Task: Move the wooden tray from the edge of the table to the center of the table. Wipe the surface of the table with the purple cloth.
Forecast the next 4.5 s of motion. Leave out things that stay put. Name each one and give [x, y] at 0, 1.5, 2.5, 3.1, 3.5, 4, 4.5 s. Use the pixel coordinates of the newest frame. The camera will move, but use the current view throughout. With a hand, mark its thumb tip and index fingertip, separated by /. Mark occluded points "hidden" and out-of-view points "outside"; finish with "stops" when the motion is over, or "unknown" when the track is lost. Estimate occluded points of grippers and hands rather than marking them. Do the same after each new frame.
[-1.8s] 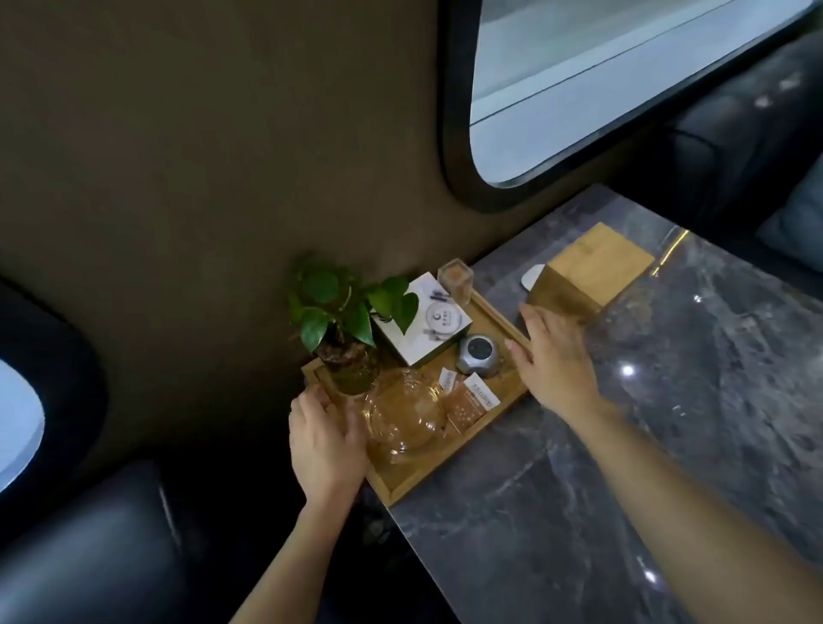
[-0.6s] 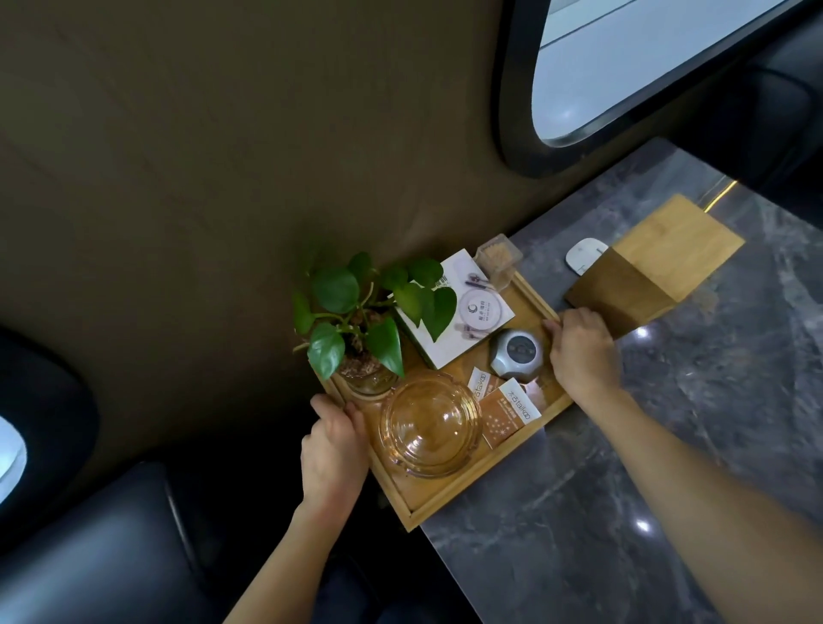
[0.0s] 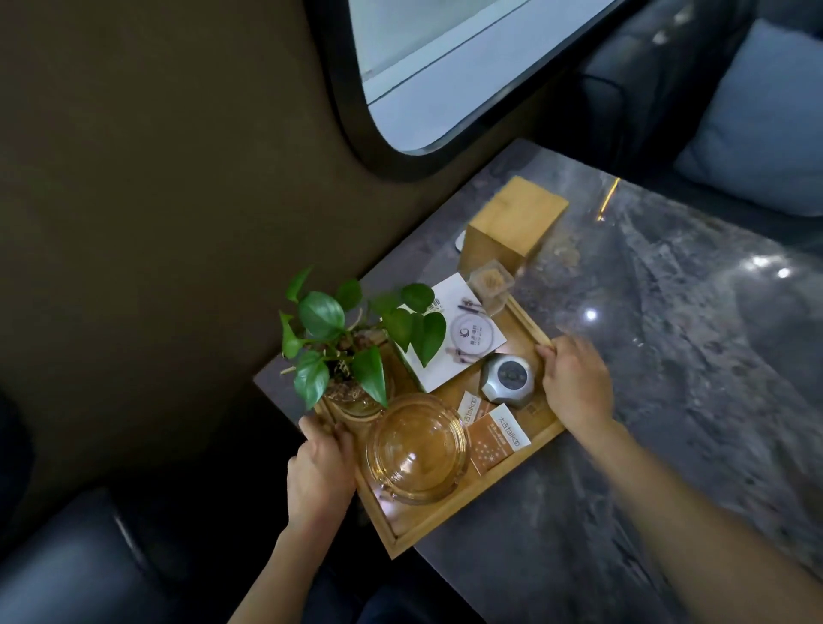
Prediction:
wooden tray with plant and tableware: [437, 409] [638, 420] [649, 416] stops
purple cloth: hidden outside outside outside [713, 608] [573, 490] [466, 370]
left hand: [339, 423]/[325, 433] [557, 391]/[536, 386] [727, 587]/[717, 541] outside/[712, 548] [658, 592]/[637, 557] [443, 447]/[408, 402] [421, 429]/[376, 389]
right hand: [543, 345]/[554, 355] [779, 415]/[782, 431] outside outside/[808, 592] [715, 616]/[741, 557] [576, 505]/[584, 441] [465, 371]/[478, 324]

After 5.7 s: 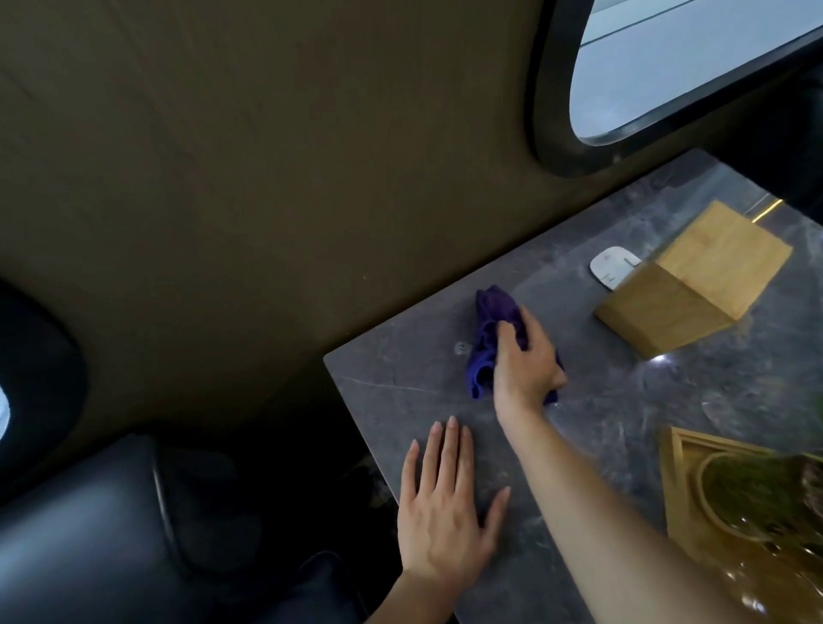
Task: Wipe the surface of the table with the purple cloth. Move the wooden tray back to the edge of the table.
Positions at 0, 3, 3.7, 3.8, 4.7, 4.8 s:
purple cloth: [499, 342] [665, 610] outside outside outside outside
left hand: [504, 490]/[460, 436] [528, 529]/[511, 465] [649, 614]/[618, 527] [649, 616]/[618, 529] [669, 573]/[638, 520] [686, 567]/[648, 506]
right hand: [509, 322]/[518, 305] [611, 572]/[632, 496] outside outside outside outside

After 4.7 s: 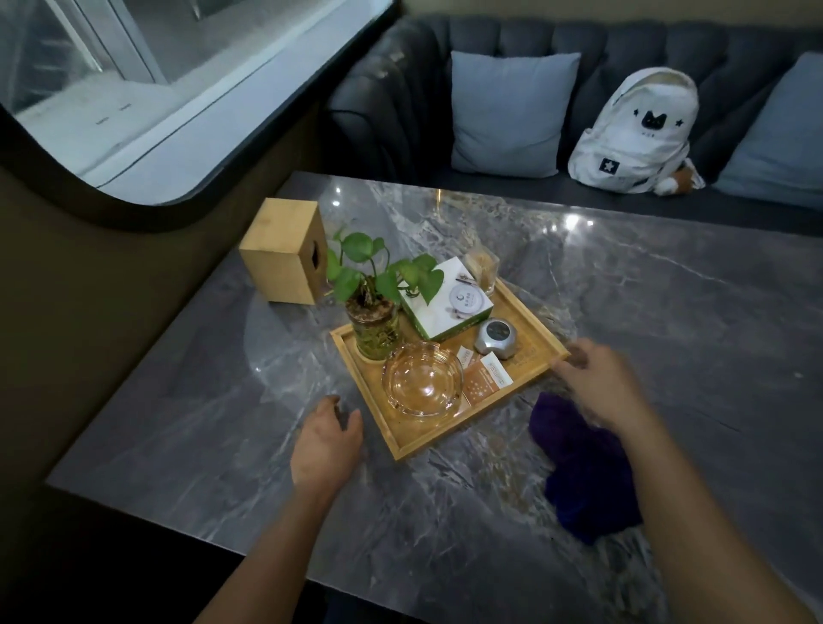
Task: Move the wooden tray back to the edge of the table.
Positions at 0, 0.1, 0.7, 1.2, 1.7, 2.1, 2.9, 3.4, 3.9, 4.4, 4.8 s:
wooden tray with plant and tableware: [445, 356] [445, 356] [439, 359] [439, 362] [394, 379] [318, 435] [204, 420] [209, 415] [194, 411] [200, 407] [181, 403]
left hand: [354, 409]/[335, 396] [358, 397]/[336, 384] [368, 383]/[355, 383] [355, 377]/[347, 370] [311, 412]/[305, 416] [223, 490]/[219, 498] [112, 480]/[104, 496] [148, 507]/[126, 504] [186, 486]/[167, 492] [227, 507]/[191, 504] [203, 500]/[166, 498]
right hand: [547, 359]/[555, 348] [539, 337]/[546, 330] [522, 319]/[534, 323] [522, 313]/[534, 325] [484, 320]/[496, 329] [396, 349]/[408, 356] [278, 324]/[294, 330] [299, 331]/[319, 324] [292, 327]/[310, 339] [289, 328]/[298, 335] [270, 327]/[278, 332]

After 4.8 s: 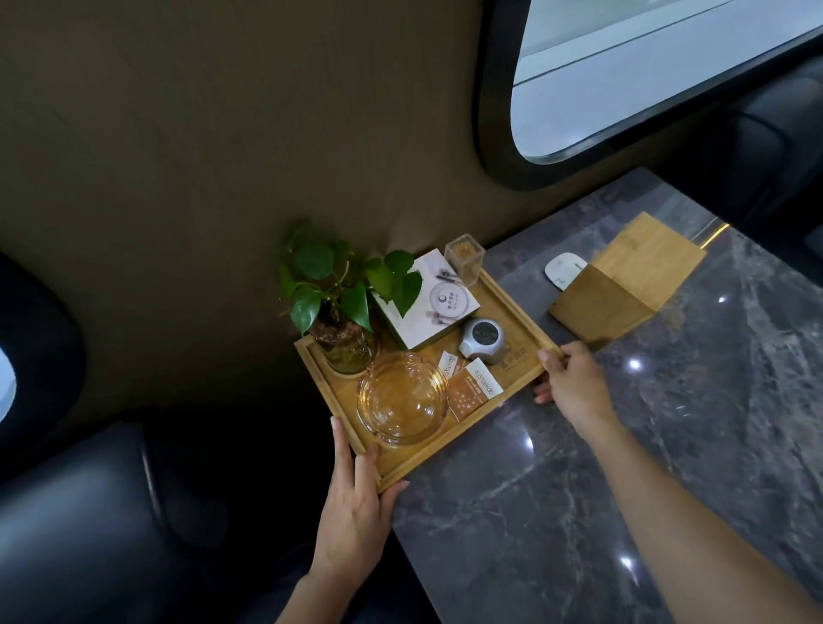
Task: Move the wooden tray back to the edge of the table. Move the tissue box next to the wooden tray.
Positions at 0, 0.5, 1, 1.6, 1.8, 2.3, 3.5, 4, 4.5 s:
wooden tissue box: [628, 278] [628, 278] [628, 278] [633, 278] [645, 282] [678, 300] [611, 298] [607, 294] [556, 263]
left hand: [407, 483]/[375, 446] [402, 476]/[369, 437] [490, 377]/[460, 349] [630, 263]/[609, 257] [645, 273]/[628, 258] [694, 292]/[668, 289] [603, 243]/[605, 269] [649, 284]/[593, 231] [599, 288]/[539, 222]
right hand: [544, 349]/[547, 358] [541, 349]/[549, 355] [606, 339]/[601, 346] [672, 262]/[701, 267] [658, 258]/[682, 259] [728, 263]/[725, 268] [653, 297]/[649, 290] [662, 283]/[676, 276] [593, 263]/[600, 257]

